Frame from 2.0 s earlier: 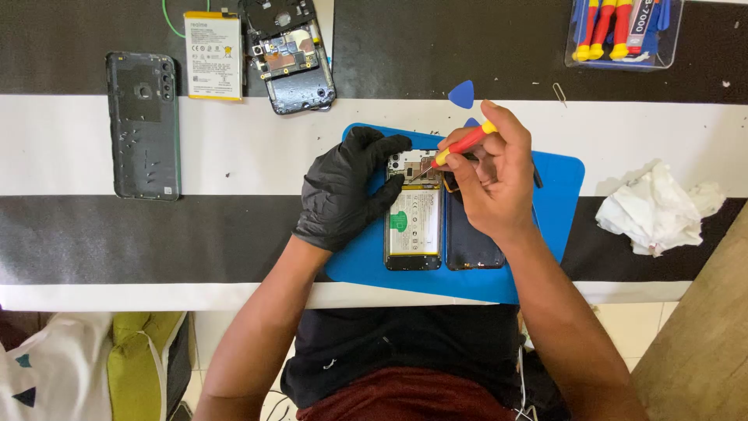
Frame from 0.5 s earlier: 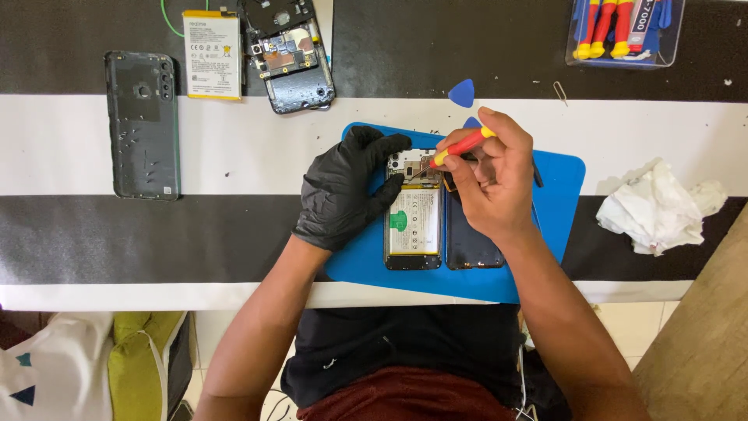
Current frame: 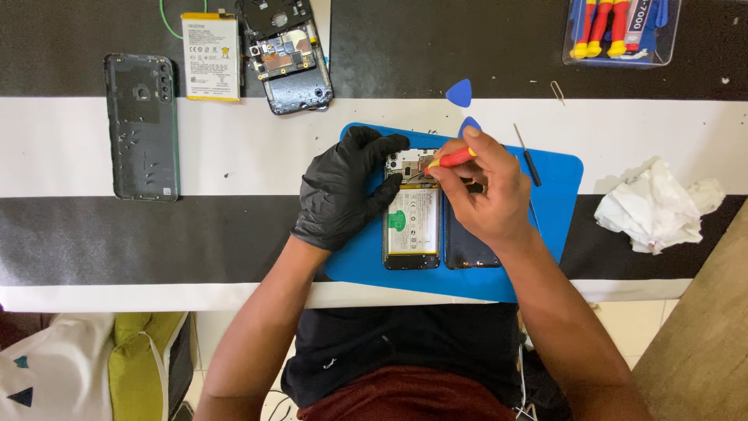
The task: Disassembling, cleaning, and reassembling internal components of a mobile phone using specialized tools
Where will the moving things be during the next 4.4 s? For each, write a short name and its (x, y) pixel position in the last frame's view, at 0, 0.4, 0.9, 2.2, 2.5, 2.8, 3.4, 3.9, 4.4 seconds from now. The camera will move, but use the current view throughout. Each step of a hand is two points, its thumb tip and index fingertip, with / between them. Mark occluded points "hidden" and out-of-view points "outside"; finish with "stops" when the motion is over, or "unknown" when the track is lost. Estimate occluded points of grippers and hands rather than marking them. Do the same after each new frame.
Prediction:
red and yellow screwdriver: (451, 159) (452, 159) (464, 143) (461, 146) (462, 145) (461, 144) (460, 145) (461, 145) (457, 150)
right hand: (439, 167)/(473, 127) (440, 169)/(477, 122) (450, 158)/(498, 101) (447, 161)/(491, 103) (448, 159)/(493, 103) (446, 159)/(491, 103) (447, 161)/(492, 103) (449, 161)/(492, 105) (443, 164)/(482, 110)

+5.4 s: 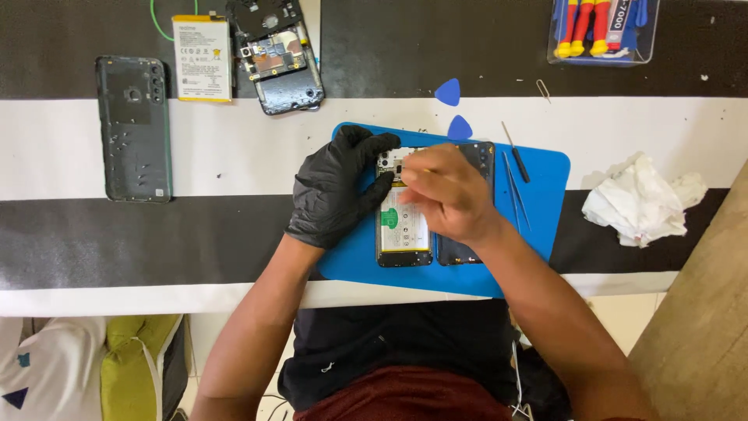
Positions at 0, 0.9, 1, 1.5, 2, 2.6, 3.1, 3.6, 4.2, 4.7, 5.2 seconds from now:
red and yellow screwdriver: (409, 191) (409, 188) (402, 180) (415, 178) (411, 175) (410, 183) (408, 185) (487, 43) (491, 53) (481, 60) (495, 60)
right hand: (403, 189)/(403, 179) (410, 182)/(407, 180) (412, 180)/(402, 179) (413, 177)/(408, 173) (415, 169)/(405, 164) (422, 174)/(406, 177) (418, 178)/(407, 174) (489, 42)/(511, 3) (493, 52)/(523, 12) (481, 58)/(502, 25) (498, 58)/(524, 23)

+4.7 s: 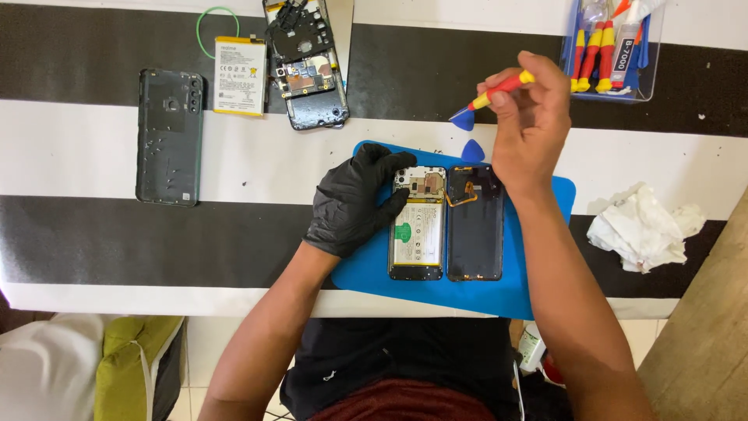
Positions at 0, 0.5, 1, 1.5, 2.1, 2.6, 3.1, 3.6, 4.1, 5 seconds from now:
red and yellow screwdriver: (499, 90) (512, 91) (497, 157) (489, 182) stops
right hand: (499, 88)/(519, 61) (515, 89)/(540, 61) (502, 159)/(528, 135) (494, 184)/(519, 159) (497, 188)/(520, 163) (495, 188)/(515, 163) (497, 189)/(521, 163) (497, 188)/(520, 163) (500, 187)/(526, 165) (495, 189)/(519, 164)

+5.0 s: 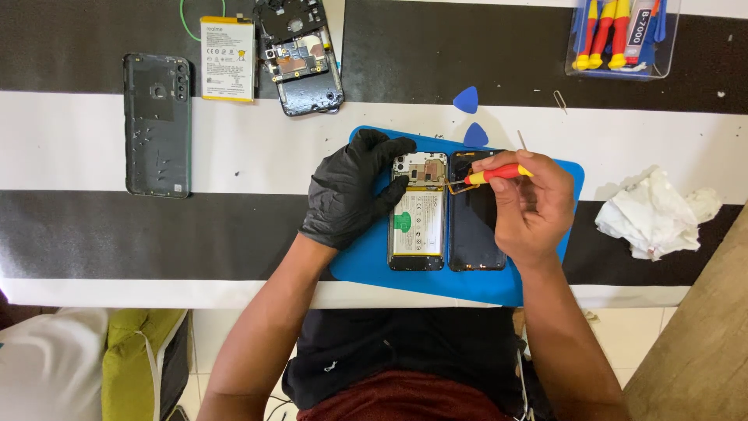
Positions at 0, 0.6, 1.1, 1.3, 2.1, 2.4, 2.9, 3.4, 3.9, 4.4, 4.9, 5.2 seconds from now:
red and yellow screwdriver: (492, 174) (466, 192) (471, 182) (477, 184) (482, 178) (477, 184) (476, 183) (470, 184) (473, 184) (471, 184) (466, 185) (463, 182)
right hand: (498, 177)/(523, 150) (469, 194)/(467, 186) (463, 188)/(490, 168) (490, 182)/(493, 171) (481, 176)/(495, 168) (478, 182)/(488, 180) (470, 183)/(488, 173) (465, 190)/(477, 175) (481, 178)/(478, 175) (477, 177)/(474, 178) (468, 180)/(466, 175) (458, 187)/(466, 170)

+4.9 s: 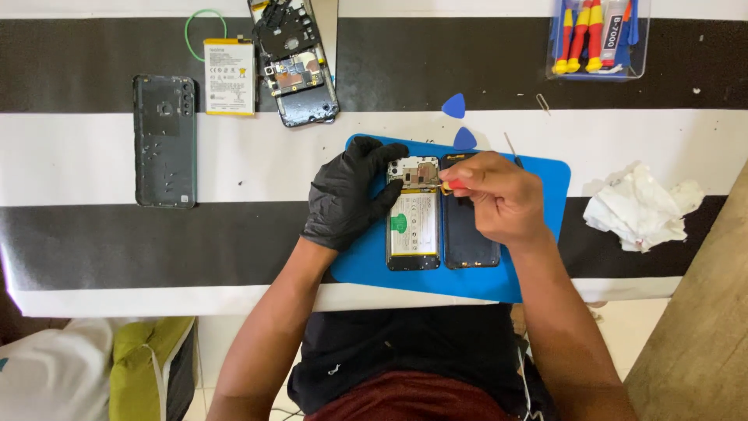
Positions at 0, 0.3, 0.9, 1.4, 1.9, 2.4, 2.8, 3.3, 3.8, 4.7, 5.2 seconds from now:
red and yellow screwdriver: (455, 184) (452, 182) (451, 179) (468, 180) (447, 182) (447, 176) (455, 181) (601, 77) (549, 88) (543, 90) (537, 91)
left hand: (400, 183)/(401, 149) (400, 183)/(402, 150) (399, 182)/(400, 147) (399, 183)/(401, 148) (398, 186)/(402, 152) (400, 185)/(400, 151) (399, 182)/(401, 148) (374, 156)/(386, 140) (385, 136)/(384, 118) (380, 123)/(388, 115) (392, 183)/(418, 145)
right hand: (457, 180)/(454, 175) (447, 186)/(453, 169) (456, 173)/(452, 166) (479, 178)/(489, 163) (452, 176)/(441, 169) (452, 170)/(447, 160) (460, 178)/(465, 166) (610, 59)/(649, 30) (555, 76)/(579, 47) (544, 77)/(566, 51) (540, 78)/(563, 51)

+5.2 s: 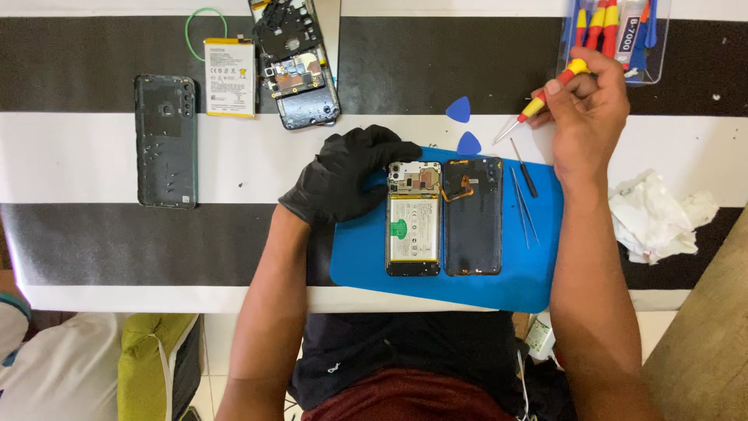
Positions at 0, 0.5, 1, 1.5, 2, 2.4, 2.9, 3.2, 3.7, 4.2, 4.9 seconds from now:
blue Vivo phone back cover: (472, 216) (472, 216) (472, 216) (472, 216) (472, 216) (471, 217) (459, 221) (416, 220) (415, 217) (419, 221) (397, 205)
opened phone body with white battery: (414, 219) (414, 219) (414, 219) (414, 219) (414, 219) (414, 219) (414, 219) (414, 219) (414, 217) (419, 220) (396, 204)
left hand: (391, 189)/(418, 151) (390, 186)/(418, 149) (396, 190)/(417, 149) (400, 191)/(418, 153) (397, 179)/(407, 158) (400, 177)/(400, 155) (398, 178)/(403, 153) (381, 163)/(378, 140) (393, 227)/(379, 182) (404, 227)/(374, 182) (375, 185)/(371, 174)
right hand: (549, 83)/(573, 54) (545, 84)/(568, 56) (546, 85)/(568, 58) (551, 100)/(578, 62) (537, 174)/(545, 187) (492, 235)/(509, 233) (464, 251)/(474, 236) (396, 249)/(408, 237) (418, 244)/(439, 207) (415, 254)/(450, 206) (422, 247)/(408, 233)

